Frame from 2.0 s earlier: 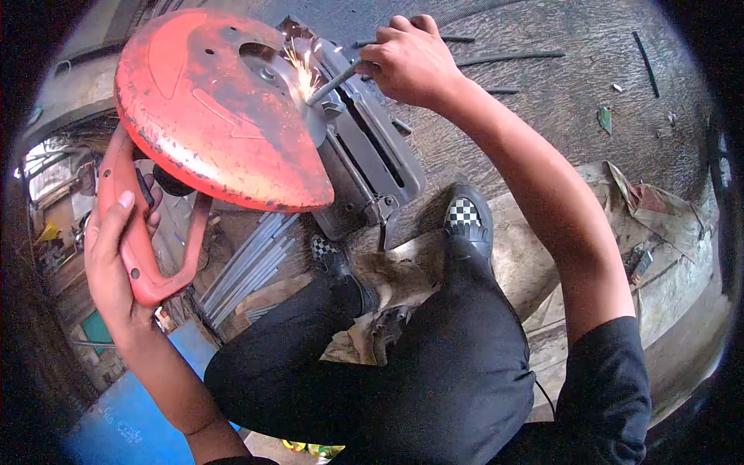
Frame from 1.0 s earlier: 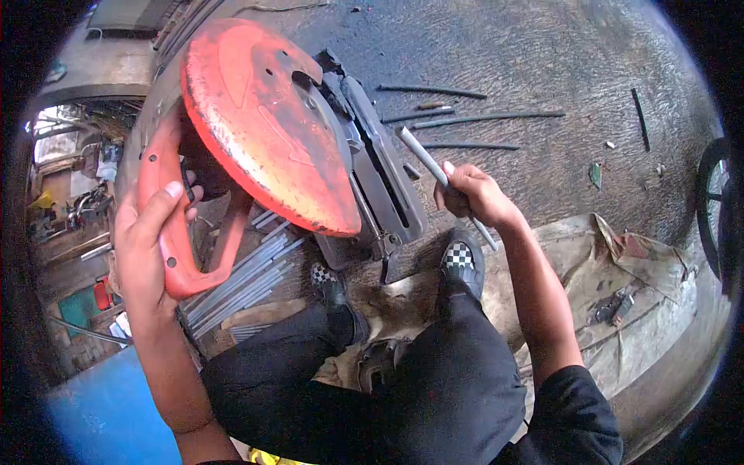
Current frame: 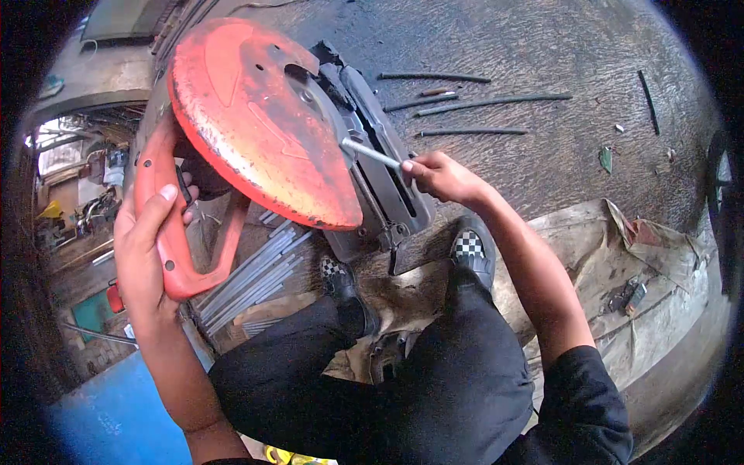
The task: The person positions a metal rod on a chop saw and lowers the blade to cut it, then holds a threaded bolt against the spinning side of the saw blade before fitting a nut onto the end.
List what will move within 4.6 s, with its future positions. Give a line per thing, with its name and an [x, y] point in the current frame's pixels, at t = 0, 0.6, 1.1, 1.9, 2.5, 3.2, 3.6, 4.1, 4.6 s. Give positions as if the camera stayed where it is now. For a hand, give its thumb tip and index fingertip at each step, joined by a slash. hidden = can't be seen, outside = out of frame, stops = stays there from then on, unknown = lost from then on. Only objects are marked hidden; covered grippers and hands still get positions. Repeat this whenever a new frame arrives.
gray metal rod: [401, 166] [399, 169] [396, 169] [397, 176] [393, 167] [393, 181] [394, 176] [392, 170] [402, 121]
right hand: [403, 165]/[412, 186] [400, 172]/[410, 178] [397, 178]/[408, 180] [402, 188]/[397, 178] [411, 189]/[396, 161] [400, 192]/[390, 176] [406, 192]/[395, 169] [409, 191]/[395, 166] [411, 127]/[413, 121]

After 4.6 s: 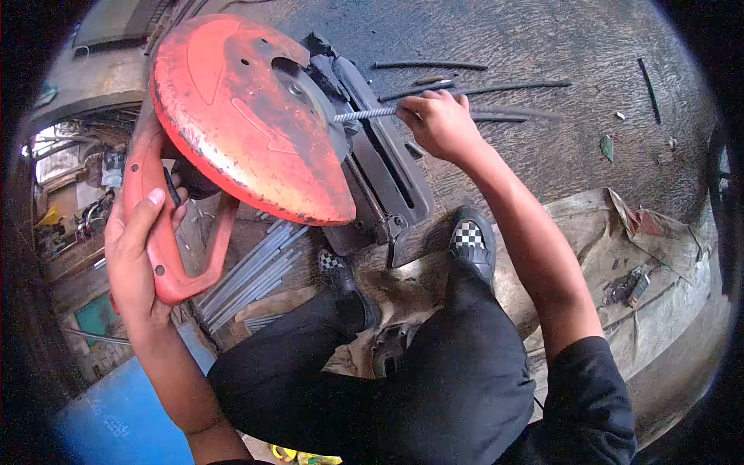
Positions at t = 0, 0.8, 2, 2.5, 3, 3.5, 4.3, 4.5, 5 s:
red chop saw: [249, 129] [252, 129] [254, 129] [251, 128] [233, 133] [235, 138] [251, 129] stops
gray metal rod: [395, 110] [389, 105] [387, 101] [408, 129] [439, 180] [422, 158] [392, 155] [391, 155] [385, 153]
right hand: [405, 116]/[407, 110] [409, 107]/[400, 103] [408, 102]/[400, 100] [422, 131]/[423, 125] [444, 171]/[437, 201] [422, 162]/[433, 179] [393, 160]/[401, 164] [390, 164]/[400, 167] [394, 172]/[392, 152]

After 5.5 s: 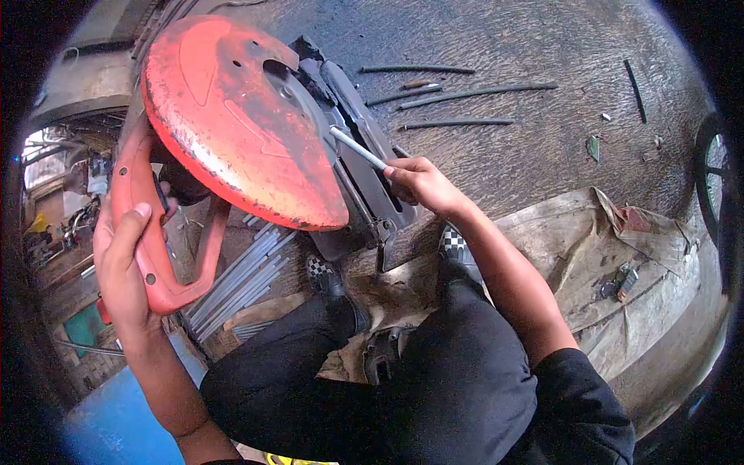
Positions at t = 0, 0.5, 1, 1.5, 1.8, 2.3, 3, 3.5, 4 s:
gray metal rod: [385, 167] [375, 169] [372, 162] [383, 168] [375, 170] [371, 164] [376, 171] [373, 161] [387, 126]
right hand: [387, 170]/[387, 181] [378, 177]/[371, 162] [384, 180]/[376, 156] [384, 170]/[376, 175] [378, 178]/[371, 167] [383, 183]/[375, 158] [377, 177]/[371, 182] [387, 179]/[378, 159] [399, 135]/[394, 130]

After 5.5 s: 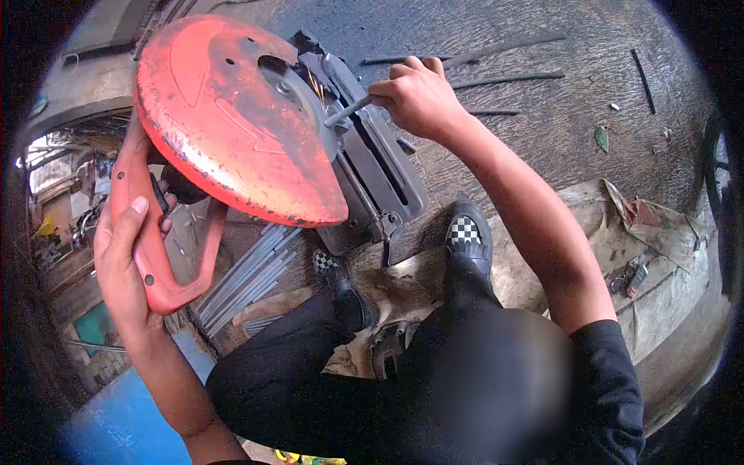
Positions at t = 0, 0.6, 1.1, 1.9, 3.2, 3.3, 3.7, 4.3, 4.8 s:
red chop saw: [238, 129] [239, 129] [222, 144] [75, 398] [227, 123] [229, 121] [231, 125] stops
gray metal rod: [371, 100] [374, 107] [422, 169] outside [401, 108] [395, 111] [377, 117] [369, 119] [370, 116]
left hand: [136, 195]/[142, 177] [136, 198]/[142, 175] [130, 202]/[130, 174] outside [121, 189]/[136, 170] [122, 189]/[138, 174] [117, 192]/[131, 174] stops
right hand: [383, 98]/[377, 92] [393, 107]/[383, 105] [420, 181]/[414, 171] outside [405, 106]/[412, 131] [397, 109]/[411, 130] [380, 115]/[402, 126] [374, 120]/[392, 120] [379, 118]/[395, 118]

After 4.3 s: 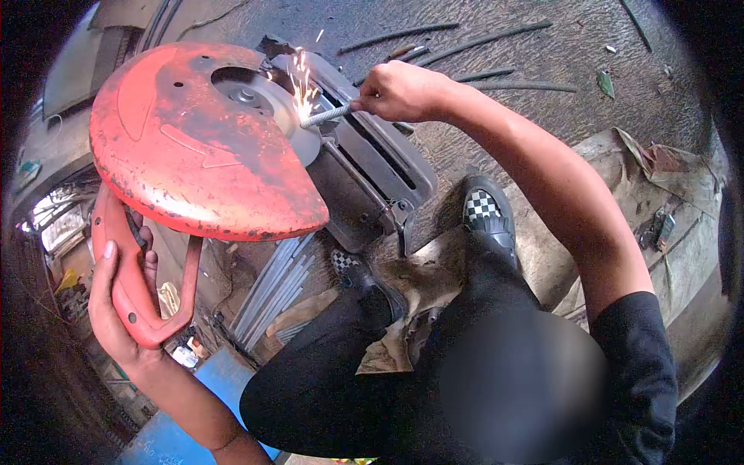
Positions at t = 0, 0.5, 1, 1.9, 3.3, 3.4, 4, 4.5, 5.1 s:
red chop saw: [209, 151] [210, 151] [210, 152] [210, 152] [212, 152] [212, 153] [203, 152] [183, 156] [170, 157]
gray metal rod: [350, 108] [351, 104] [351, 101] [339, 88] [345, 92] [346, 92] [407, 124] [400, 156] [528, 11]
right hand: [355, 107]/[376, 103] [360, 104]/[379, 101] [366, 101]/[372, 95] [356, 87]/[359, 88] [363, 93]/[357, 90] [360, 97]/[356, 89] [404, 123]/[411, 150] [396, 145]/[397, 182] [578, 27]/[565, 22]

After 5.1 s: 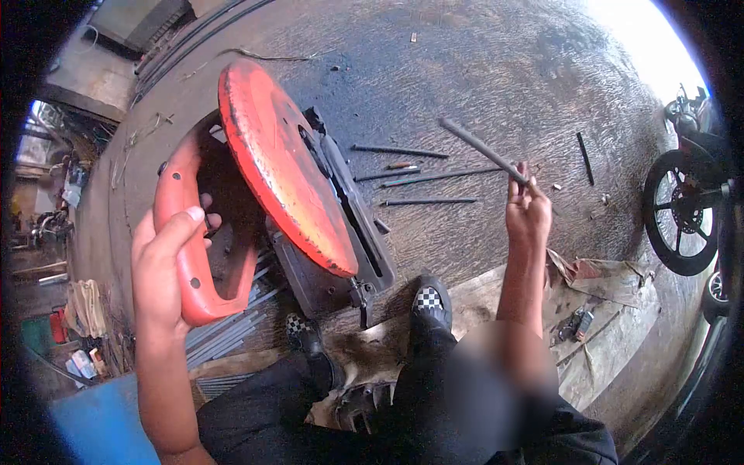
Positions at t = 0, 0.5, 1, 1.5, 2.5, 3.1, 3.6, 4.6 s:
gray metal rod: [506, 166] [497, 175] [411, 219] [382, 231] [366, 228] [372, 229] [377, 225] [373, 230]
left hand: [192, 208]/[195, 187] [193, 209]/[196, 186] [182, 189]/[188, 176] [180, 193]/[181, 184] [175, 189]/[175, 185] [178, 188]/[177, 183] [183, 185]/[187, 184] [177, 193]/[179, 185]
right hand: [533, 181]/[526, 175] [484, 185]/[487, 177] [415, 226]/[405, 228] [385, 229]/[381, 249] [368, 232]/[367, 243] [374, 240]/[375, 232] [381, 226]/[377, 241] [375, 239]/[378, 240]

